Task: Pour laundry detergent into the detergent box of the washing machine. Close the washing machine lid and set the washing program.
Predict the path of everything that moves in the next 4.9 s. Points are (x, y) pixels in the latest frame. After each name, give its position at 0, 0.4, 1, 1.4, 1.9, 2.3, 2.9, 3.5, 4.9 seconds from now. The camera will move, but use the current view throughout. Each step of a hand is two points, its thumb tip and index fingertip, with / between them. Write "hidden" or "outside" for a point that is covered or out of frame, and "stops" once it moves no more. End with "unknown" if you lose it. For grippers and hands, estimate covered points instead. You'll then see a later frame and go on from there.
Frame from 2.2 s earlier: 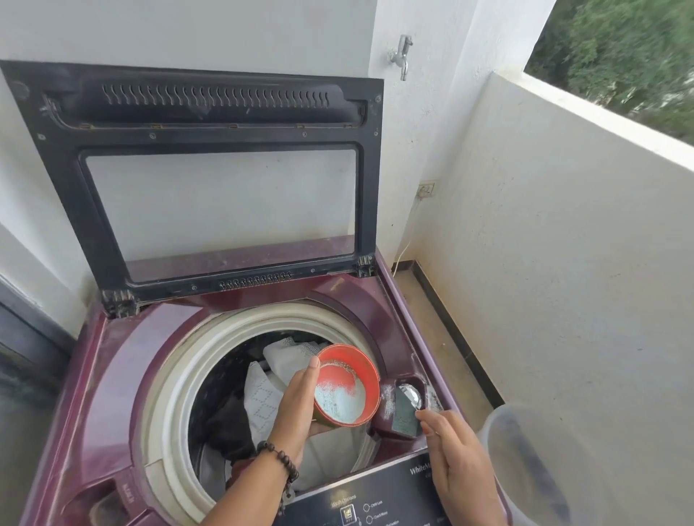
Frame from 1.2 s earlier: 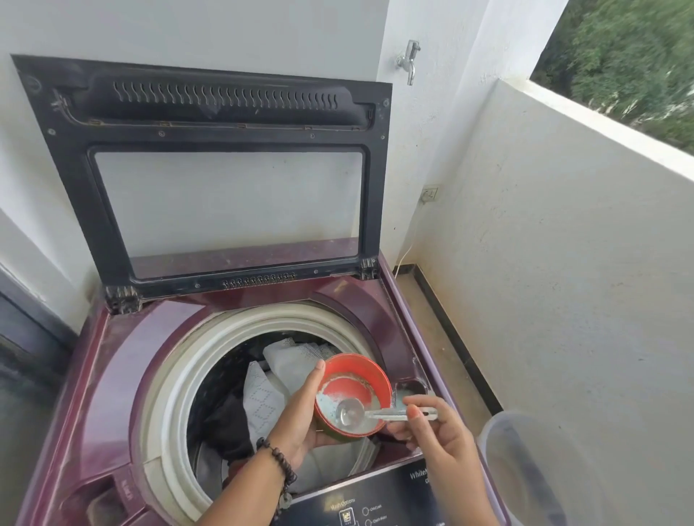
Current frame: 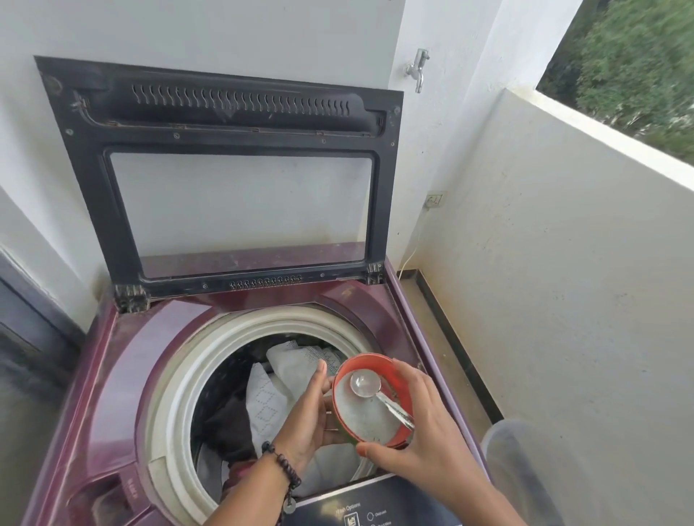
red detergent tub: (372, 401) (374, 407) (409, 401) (457, 386) (576, 379) outside outside outside outside
metal spoon: (381, 397) (387, 398) (446, 396) (523, 386) (690, 385) outside outside outside outside
left hand: (327, 361)/(363, 386) (333, 370)/(351, 391) (339, 367)/(350, 397) (415, 348)/(413, 337) (584, 320)/(566, 306) outside outside outside outside
right hand: (358, 453)/(384, 360) (359, 464)/(375, 392) (411, 458)/(421, 400) (481, 440)/(481, 386) (625, 428)/(621, 381) outside outside outside outside

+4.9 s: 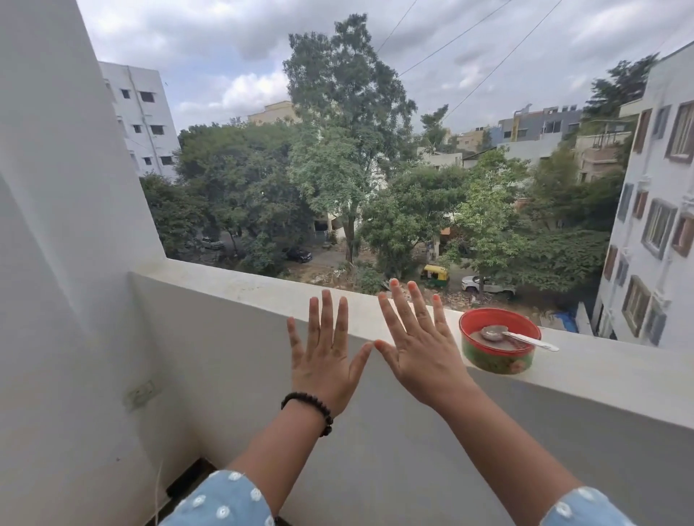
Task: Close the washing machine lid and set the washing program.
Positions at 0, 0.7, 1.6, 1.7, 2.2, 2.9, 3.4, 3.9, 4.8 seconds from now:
left hand: (367, 341)/(338, 300) (193, 433)/(168, 402) outside outside unknown
right hand: (377, 338)/(386, 295) (213, 433)/(226, 381) outside outside unknown

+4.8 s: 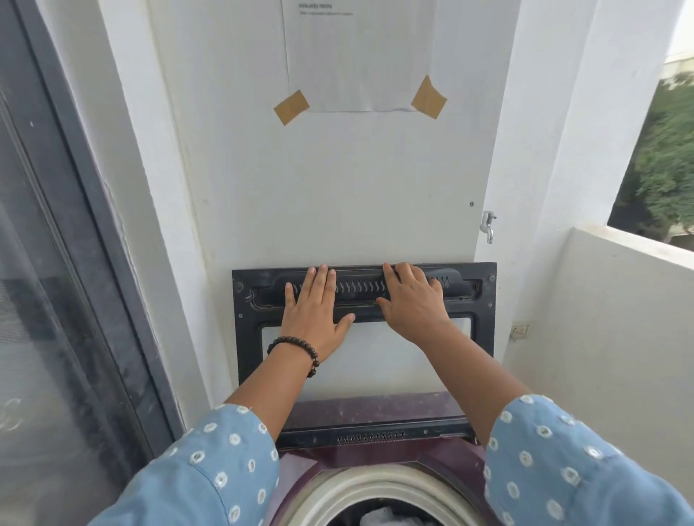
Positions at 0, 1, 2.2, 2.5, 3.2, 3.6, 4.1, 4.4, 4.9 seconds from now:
washing machine lid with window: (364, 354) (385, 386) outside outside outside stops
left hand: (351, 308)/(329, 265) (368, 416)/(326, 351) outside outside outside outside outside outside outside
right hand: (378, 295)/(389, 258) (413, 366)/(430, 330) outside outside outside outside outside outside outside

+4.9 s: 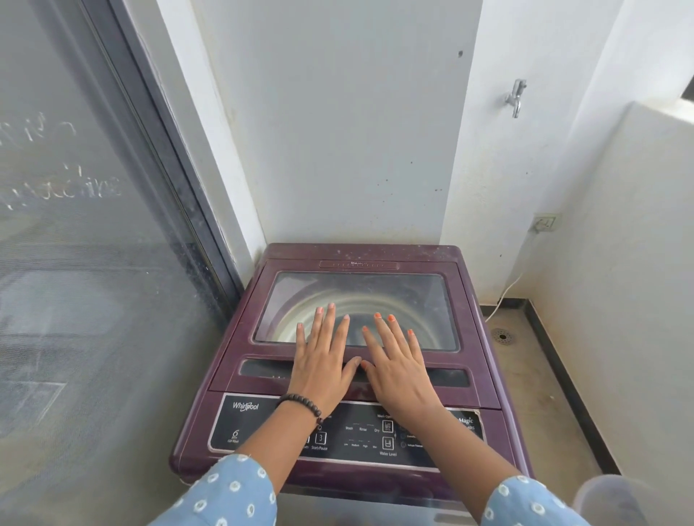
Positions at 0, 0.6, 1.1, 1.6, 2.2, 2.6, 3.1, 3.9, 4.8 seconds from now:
left hand: (357, 359)/(344, 317) (324, 376)/(335, 373) (315, 389)/(319, 390) (284, 368)/(315, 401) (283, 379)/(309, 403) (280, 380)/(310, 400) (280, 384)/(307, 407) (279, 384)/(308, 399) (280, 382)/(308, 396)
right hand: (367, 361)/(370, 338) (373, 376)/(372, 365) (344, 387)/(342, 395) (324, 390)/(330, 376) (299, 420)/(322, 373) (291, 429)/(318, 370) (285, 431)/(313, 372) (282, 432)/(311, 376) (275, 448)/(305, 375)

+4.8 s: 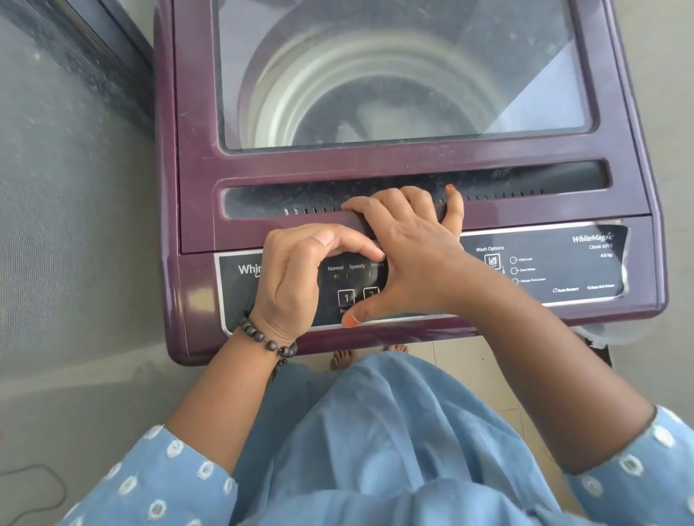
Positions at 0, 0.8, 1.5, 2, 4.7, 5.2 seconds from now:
left hand: (322, 231)/(375, 244) (321, 229)/(373, 242) (327, 221)/(379, 230) (329, 220)/(379, 230) unknown
right hand: (337, 323)/(343, 202) (337, 321)/(342, 199) (343, 313)/(346, 194) (345, 309)/(346, 194) (371, 283)/(393, 182) (384, 312)/(398, 184)

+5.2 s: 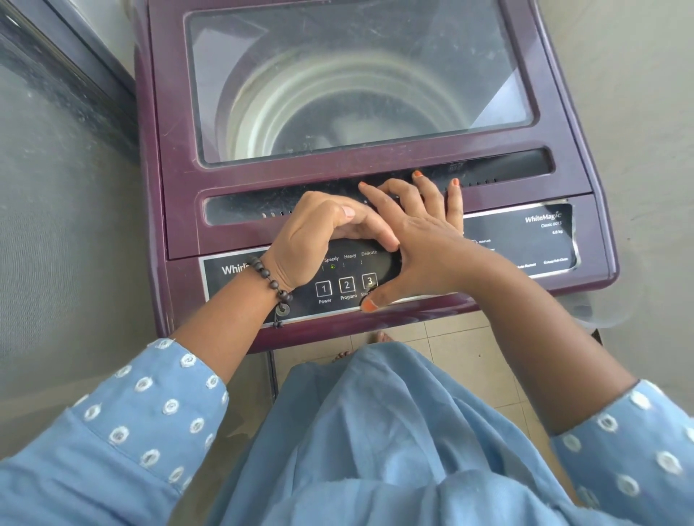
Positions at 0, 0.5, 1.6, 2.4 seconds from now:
right hand: (357, 305)/(362, 178) (369, 308)/(366, 188) (463, 246)/(450, 200) (455, 250)/(450, 203)

